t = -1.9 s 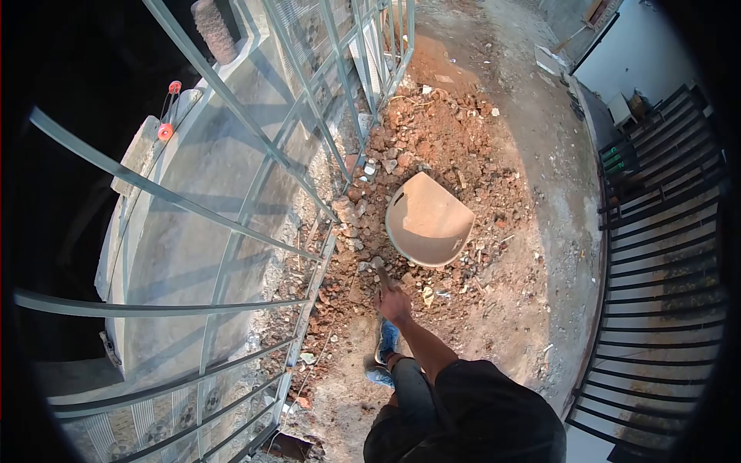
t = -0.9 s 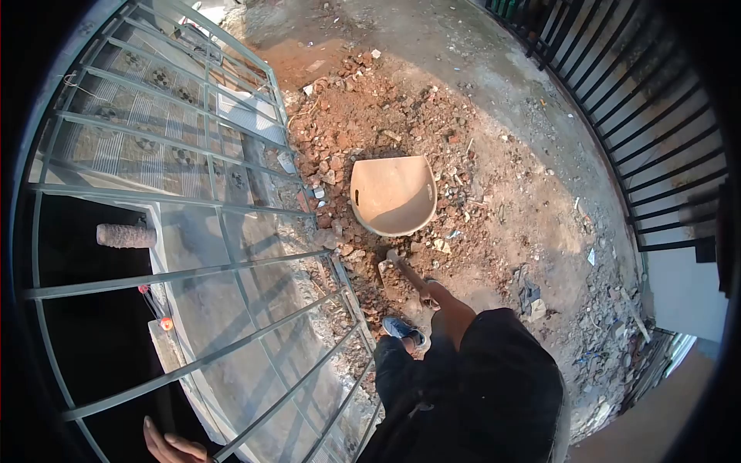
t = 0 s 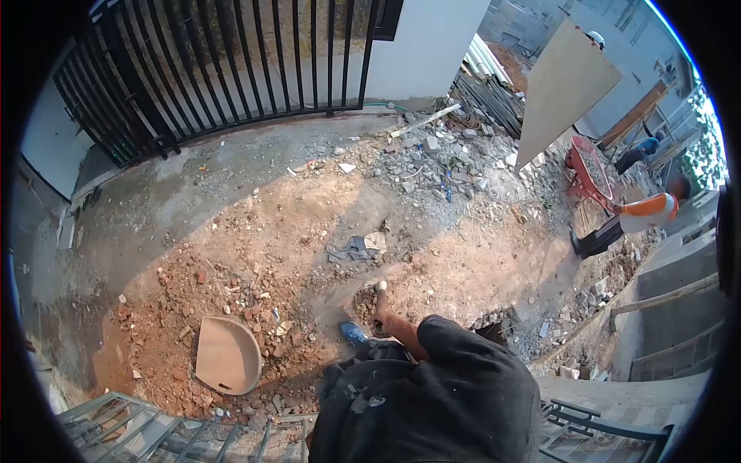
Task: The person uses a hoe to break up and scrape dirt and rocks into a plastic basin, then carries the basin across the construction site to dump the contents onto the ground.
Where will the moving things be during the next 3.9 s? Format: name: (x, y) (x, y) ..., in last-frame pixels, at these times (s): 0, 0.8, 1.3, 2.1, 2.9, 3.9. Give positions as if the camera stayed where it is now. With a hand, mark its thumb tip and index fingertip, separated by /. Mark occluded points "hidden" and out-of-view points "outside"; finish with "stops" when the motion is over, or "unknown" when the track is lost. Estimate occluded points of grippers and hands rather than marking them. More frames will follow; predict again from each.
hoe with wooden handle: (381, 300) (372, 294) (288, 235) (158, 269) (152, 323) (137, 297)
tan plastic basin: (228, 355) (228, 355) (228, 355) (228, 355) (228, 355) (217, 302)
left hand: (313, 424)/(317, 423) (250, 373)/(258, 379) (256, 387)/(260, 386) (254, 357)/(256, 359) (260, 361)/(270, 367) (214, 300)/(222, 304)
right hand: (368, 320)/(371, 321) (372, 282)/(373, 283) (287, 228)/(286, 228) (167, 263)/(167, 259) (140, 310)/(141, 306) (120, 275)/(123, 274)

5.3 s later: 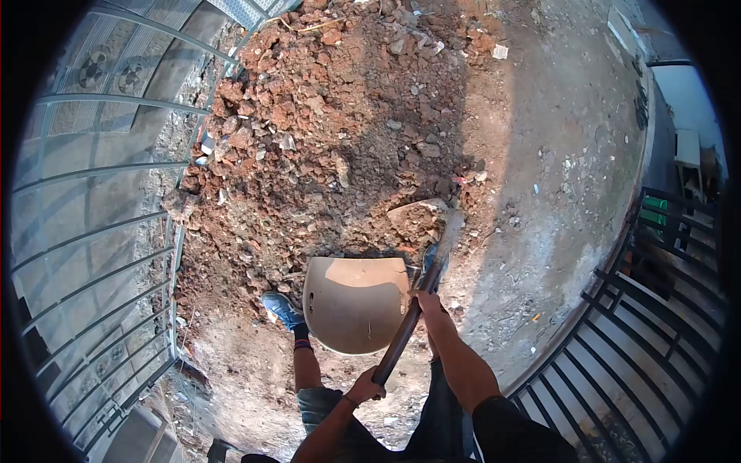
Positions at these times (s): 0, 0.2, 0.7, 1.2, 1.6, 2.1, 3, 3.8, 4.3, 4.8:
hoe with wooden handle: (431, 280) (432, 275) (487, 57) (363, 253) (457, 175) (371, 159) (361, 313) (329, 233) (416, 273) (400, 211)
left hand: (387, 392)/(386, 376) (372, 388)/(369, 375) (398, 198)/(389, 183) (365, 384)/(357, 377) (379, 339)/(369, 329) (365, 253)/(357, 245) (370, 433)/(365, 432) (353, 352)/(350, 349) (383, 411)/(376, 398) (374, 327)/(369, 321)
right hand: (411, 287)/(415, 290) (401, 301)/(408, 301) (440, 67)/(452, 71) (348, 281)/(356, 274) (381, 237)/(397, 229) (363, 154)/(372, 152) (346, 342)/(353, 334) (321, 254)/(329, 245) (381, 315)/(390, 308) (387, 224)/(390, 226)

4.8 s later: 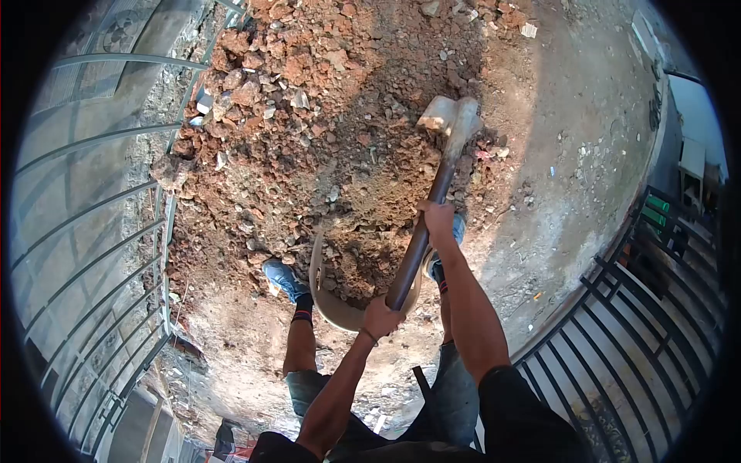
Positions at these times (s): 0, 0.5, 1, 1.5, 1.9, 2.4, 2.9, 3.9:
hoe with wooden handle: (440, 188) (390, 315) (548, 154) (480, 225) (419, 292) (465, 268) (483, 166) (397, 349)
left hand: (407, 312)/(400, 305) (375, 447)/(368, 438) (512, 240)/(504, 235) (435, 327)/(424, 319) (386, 414)/(377, 407) (419, 398)/(409, 388) (453, 274)/(444, 265) (383, 460)/(373, 448)
right hand: (424, 201)/(428, 202) (371, 342)/(379, 337) (533, 152)/(535, 154) (463, 230)/(465, 232) (398, 312)/(402, 311) (443, 288)/(448, 286) (467, 165)/(470, 169) (381, 362)/(389, 357)

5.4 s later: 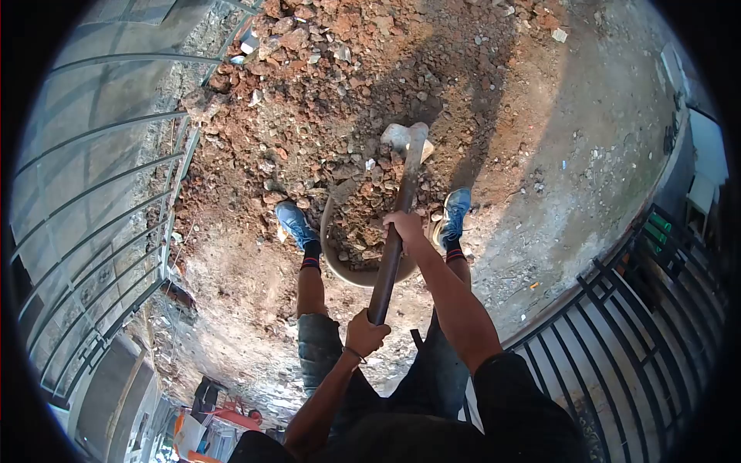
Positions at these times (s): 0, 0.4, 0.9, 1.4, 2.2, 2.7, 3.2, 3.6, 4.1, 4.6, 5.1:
hoe with wooden handle: (403, 206) (409, 258) (394, 170) (360, 254) (488, 154) (492, 134) (493, 127) (493, 127) (493, 127) (493, 127) hidden
tan plastic basin: (368, 235) (368, 235) (368, 235) (368, 235) (368, 235) (368, 235) (381, 233) (381, 243) (379, 238) (379, 279) (287, 443)
left hand: (386, 327)/(376, 321) (392, 400)/(384, 387) (382, 299)/(376, 292) (388, 392)/(385, 389) (482, 238)/(471, 243) (537, 183)/(512, 149) (340, 199)/(339, 201) (323, 218)/(323, 222) (325, 224)/(327, 226) (255, 315)/(265, 302) outside
right hand: (386, 217)/(389, 219) (380, 288)/(388, 282) (361, 189)/(364, 191) (337, 287)/(346, 280) (490, 187)/(489, 190) (457, 286)/(473, 272) (433, 230)/(434, 232) (428, 231)/(426, 239) (426, 231)/(421, 238) (467, 298)/(459, 312) unknown

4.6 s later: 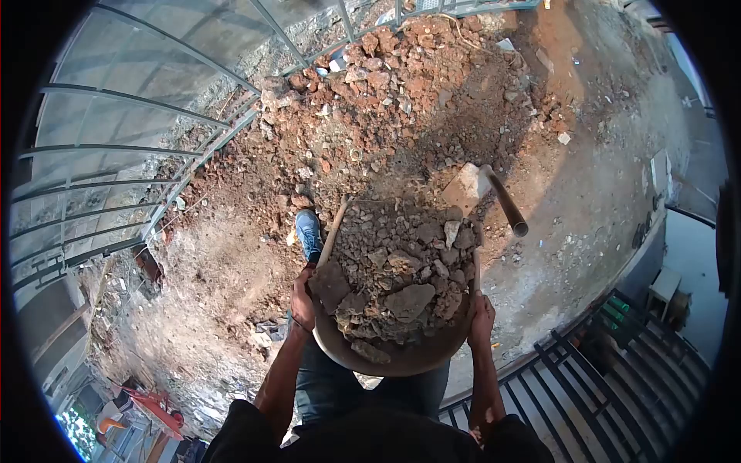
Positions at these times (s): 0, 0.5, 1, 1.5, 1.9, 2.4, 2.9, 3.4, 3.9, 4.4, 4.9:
tan plastic basin: (396, 286) (408, 300) (255, 376) (154, 362) (120, 340) (104, 353) (109, 373) (103, 371) (99, 370) (87, 356) (80, 357)
left hand: (301, 276)/(310, 270) (203, 445)/(224, 437) outside (159, 456)/(168, 453) (127, 423)/(132, 419) (121, 421)/(123, 416) (119, 425)/(122, 422) (109, 411)/(111, 408) (105, 406)/(106, 403) (90, 385)/(92, 384) (86, 385)/(87, 383)
right hand: (482, 294)/(473, 305) (616, 410)/(596, 422) outside (106, 380)/(110, 356) (73, 331)/(79, 327) (62, 351)/(67, 350) (76, 372)/(80, 372) (76, 370)/(79, 368) (77, 366)/(79, 364) (70, 355)/(72, 353) (66, 359)/(68, 358)

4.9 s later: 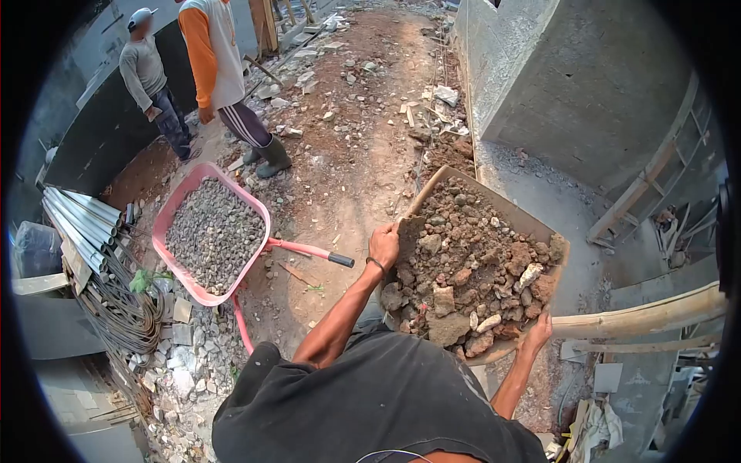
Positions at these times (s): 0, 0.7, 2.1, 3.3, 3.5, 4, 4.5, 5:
tan plastic basin: (471, 266) (426, 75) (421, 8) outside outside outside outside outside
left hand: (396, 217)/(394, 231) (381, 61)/(381, 69) (398, 5)/(399, 8) outside stops
right hand: (549, 305)/(539, 300) (486, 87)/(479, 89) (446, 9)/(443, 12) outside outside outside outside outside

